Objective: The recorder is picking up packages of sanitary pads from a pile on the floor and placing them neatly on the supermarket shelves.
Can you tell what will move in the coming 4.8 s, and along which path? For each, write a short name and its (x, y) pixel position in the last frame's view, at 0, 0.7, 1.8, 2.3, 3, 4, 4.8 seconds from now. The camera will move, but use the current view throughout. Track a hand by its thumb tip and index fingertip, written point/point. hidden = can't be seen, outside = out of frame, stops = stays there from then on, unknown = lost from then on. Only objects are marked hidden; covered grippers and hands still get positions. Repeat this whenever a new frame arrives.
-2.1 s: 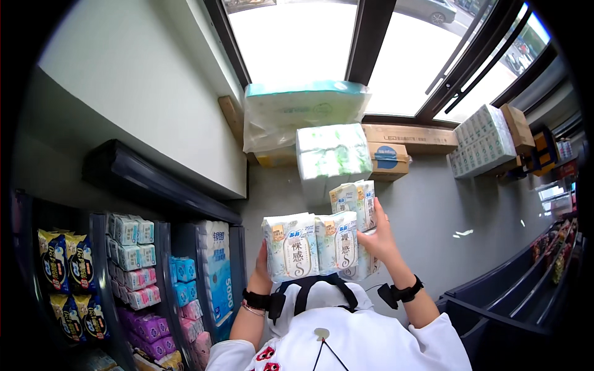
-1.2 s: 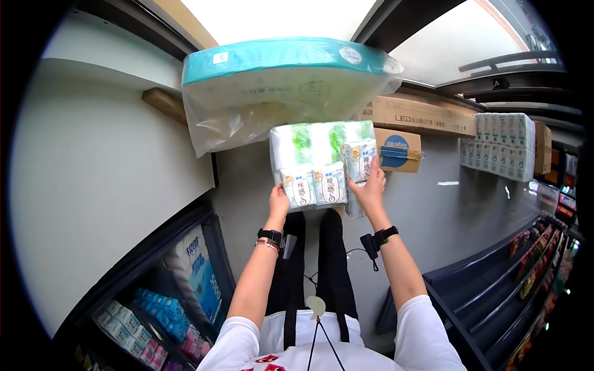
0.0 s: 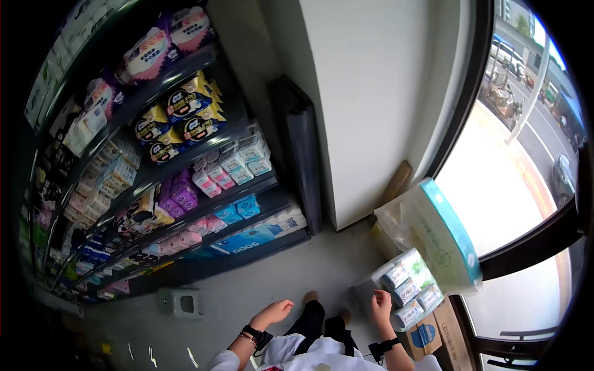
white sanitary pad pack: (96, 111) (96, 111) (92, 123) (78, 130) (127, 226) (309, 316) (410, 277)
white sanitary pad pack: (81, 133) (81, 133) (82, 137) (78, 143) (138, 212) (342, 328) (414, 297)
left hand: (290, 303)/(292, 301) (187, 310)/(187, 304) (80, 146)/(66, 143) (80, 150)/(60, 151) (121, 226)/(123, 214) (305, 315)/(310, 301) (399, 280)/(396, 270)
right hand: (374, 294)/(376, 290) (237, 275)/(235, 267) (96, 136)/(79, 116) (90, 143)/(78, 128) (142, 215)/(158, 195) (348, 329)/(356, 319) (410, 301)/(416, 307)

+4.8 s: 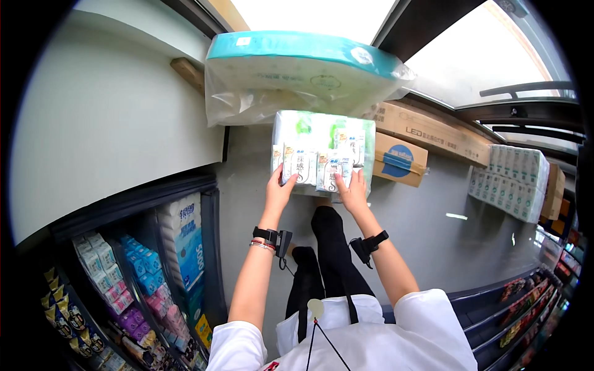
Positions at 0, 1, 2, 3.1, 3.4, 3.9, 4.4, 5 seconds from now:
left hand: (298, 172)/(286, 160) (246, 290)/(235, 277) outside/(187, 370) (170, 369)/(163, 367) outside outside outside outside/(169, 370)
right hand: (337, 176)/(355, 167) (266, 258)/(262, 232) (116, 364)/(105, 352) (91, 338)/(95, 333) (86, 334)/(87, 328) (88, 336)/(88, 328) (75, 325)/(67, 315) (80, 315)/(72, 311)

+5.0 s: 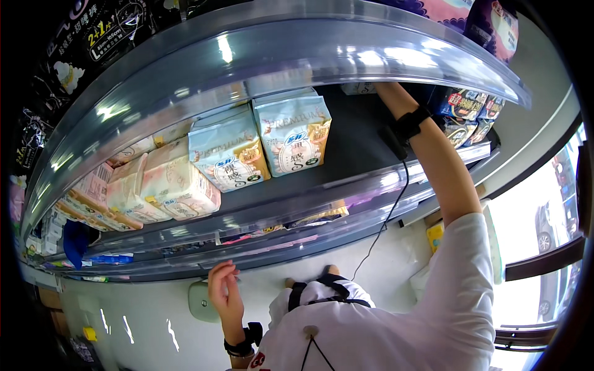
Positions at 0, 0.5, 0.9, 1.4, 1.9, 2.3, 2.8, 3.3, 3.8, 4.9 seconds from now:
white sanitary pad pack: hidden hidden hidden hidden hidden (442, 138) (475, 274) (484, 293) (496, 287) (500, 290)
white sanitary pad pack: (359, 88) (355, 82) (352, 88) (358, 100) (362, 105) (364, 131) (362, 114) (464, 248) (482, 243) (471, 277)
left hand: (230, 272)/(232, 265) (226, 272)/(227, 267) (216, 281)/(217, 276) (215, 276)/(215, 270) (261, 274)/(263, 269) (341, 234)/(343, 217) (369, 127)/(352, 104) (465, 244)/(461, 222) (483, 228)/(482, 234) (473, 263)/(467, 268)
right hand: (361, 64)/(364, 46) (352, 50)/(355, 35) (348, 50)/(353, 40) (377, 53)/(374, 51) (391, 78)/(395, 71) (450, 180)/(443, 144) (450, 298)/(461, 275) (459, 309)/(467, 300) (477, 300)/(478, 304) (482, 294)/(492, 296)

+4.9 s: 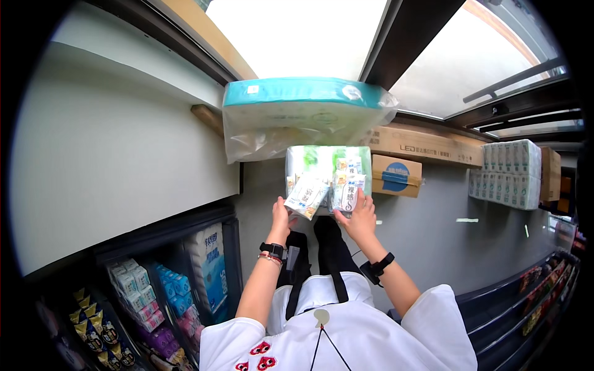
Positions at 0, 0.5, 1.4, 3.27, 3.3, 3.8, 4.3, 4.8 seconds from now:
left hand: (280, 195)/(288, 196) (303, 195)/(296, 190) (288, 194)/(281, 187) outside outside outside outside outside
right hand: (335, 211)/(361, 186) (335, 201)/(359, 179) (351, 186)/(363, 176) (236, 331)/(235, 328) (234, 332)/(233, 329) (226, 351)/(227, 348) (218, 363)/(217, 361) outside

